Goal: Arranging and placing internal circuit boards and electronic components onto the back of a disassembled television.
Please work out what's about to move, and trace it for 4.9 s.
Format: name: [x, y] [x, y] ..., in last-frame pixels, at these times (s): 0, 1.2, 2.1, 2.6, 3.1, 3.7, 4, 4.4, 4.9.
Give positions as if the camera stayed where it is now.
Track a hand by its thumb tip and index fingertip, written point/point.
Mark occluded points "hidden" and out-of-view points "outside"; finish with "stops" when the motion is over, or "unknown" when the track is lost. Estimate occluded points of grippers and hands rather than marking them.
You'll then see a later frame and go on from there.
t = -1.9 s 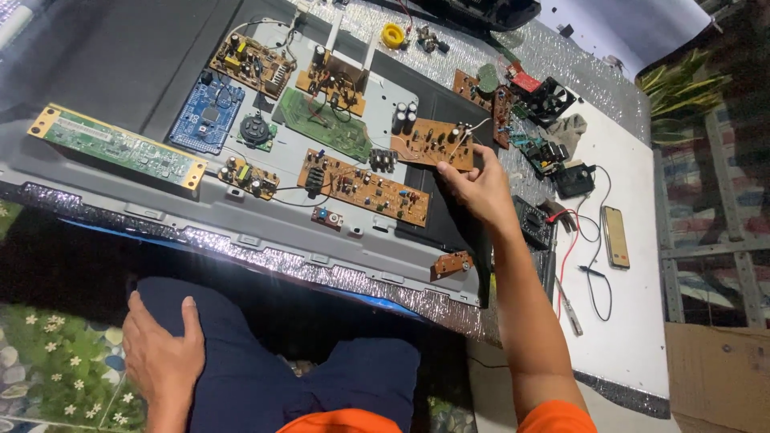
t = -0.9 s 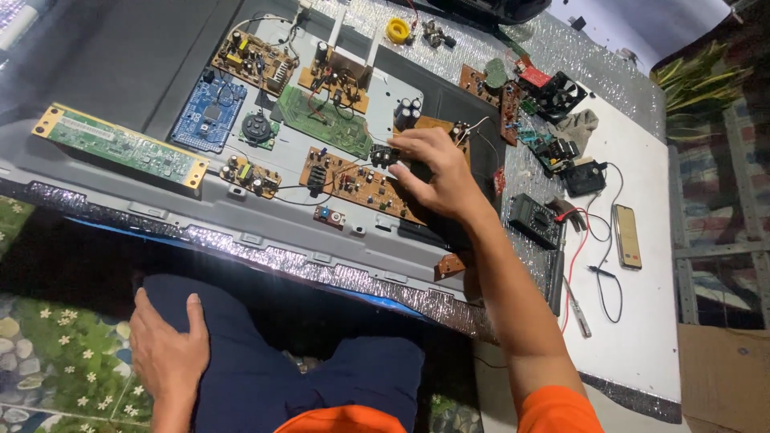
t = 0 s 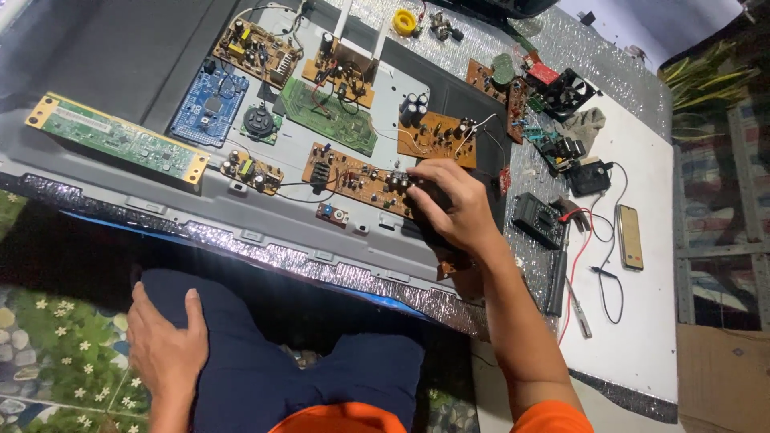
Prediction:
brown circuit board with large capacitors: [438, 136] [414, 128] [415, 129] [432, 119] [445, 89] [417, 77] [416, 80] [407, 75] [420, 83]
right hand: [412, 192]/[411, 170] [412, 150]/[418, 94] [408, 158]/[416, 94] [428, 147]/[449, 95] [436, 110]/[458, 68] [413, 104]/[417, 37] [402, 97]/[407, 40] [388, 83]/[402, 40] [436, 105]/[436, 49]

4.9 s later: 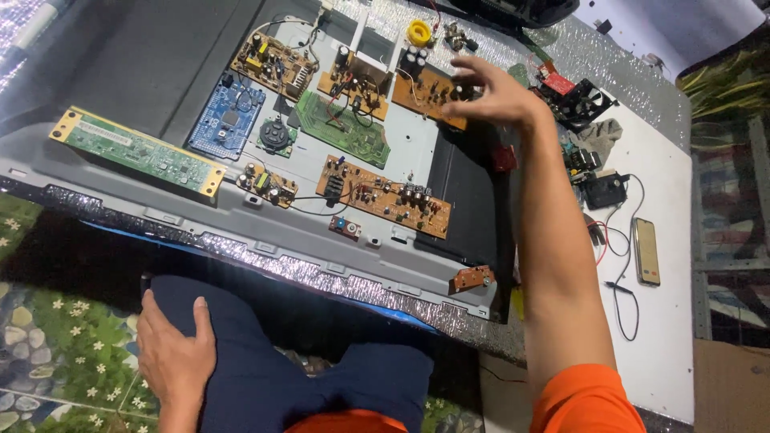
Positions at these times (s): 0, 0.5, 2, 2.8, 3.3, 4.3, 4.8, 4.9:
small red circuit board: [504, 158] hidden [487, 149] [519, 100] [491, 115] [474, 147] [476, 148] [470, 151]
right hand: [447, 116]/[448, 58] [436, 123]/[442, 74] [487, 159]/[497, 121] [537, 101]/[521, 112] [511, 95]/[480, 108] [481, 156]/[487, 141] [488, 149]/[487, 140] [482, 150]/[481, 145]

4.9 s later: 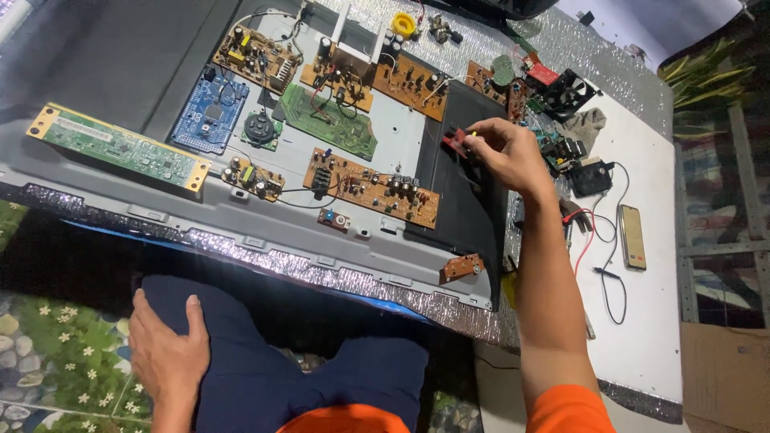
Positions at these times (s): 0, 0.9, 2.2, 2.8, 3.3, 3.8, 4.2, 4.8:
small red circuit board: [458, 142] [460, 86] [433, 22] [502, 68] [502, 105] [500, 117] [467, 121] [419, 127]
right hand: [470, 140]/[469, 136] [473, 94]/[474, 78] [446, 24]/[446, 18] [513, 70]/[517, 73] [514, 108]/[518, 106] [510, 119]/[517, 123] [447, 114]/[455, 127] [420, 147]/[431, 123]

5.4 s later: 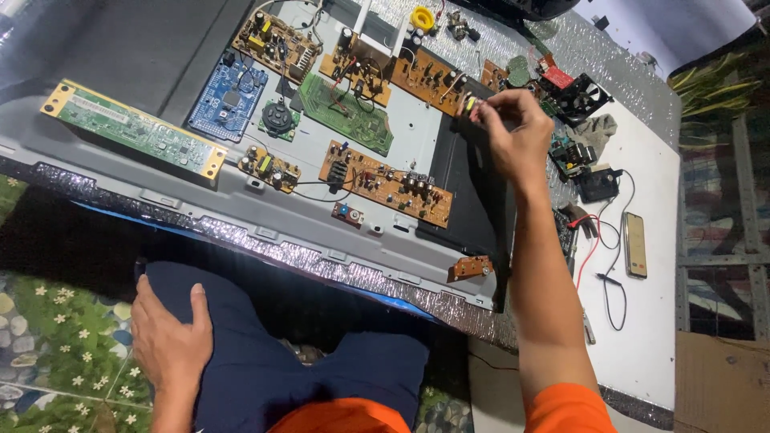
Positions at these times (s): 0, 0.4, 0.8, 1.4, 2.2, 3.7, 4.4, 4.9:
small red circuit board: [470, 107] [512, 60] [510, 46] [517, 31] [516, 23] [405, 102] stops
right hand: [484, 108]/[489, 102] [526, 62]/[530, 56] [524, 54]/[533, 46] [526, 39]/[536, 32] [533, 35]/[545, 20] [416, 108]/[421, 98] [446, 149]/[441, 134] [429, 187]/[429, 166]

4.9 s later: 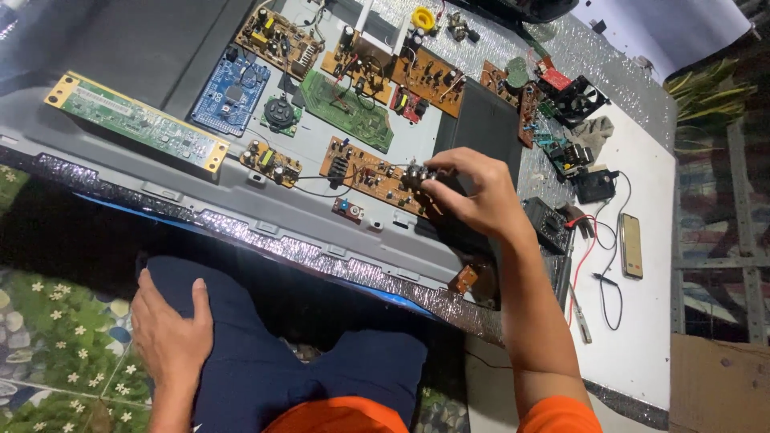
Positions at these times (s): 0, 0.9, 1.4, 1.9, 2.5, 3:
small black audio jack module: [416, 176] [405, 131] [398, 128] [403, 133] [409, 148] [412, 151]
right hand: [429, 186]/[428, 165] [413, 143]/[420, 125] [406, 142]/[412, 125] [412, 146]/[415, 125] [418, 158]/[420, 138] [423, 162]/[424, 142]

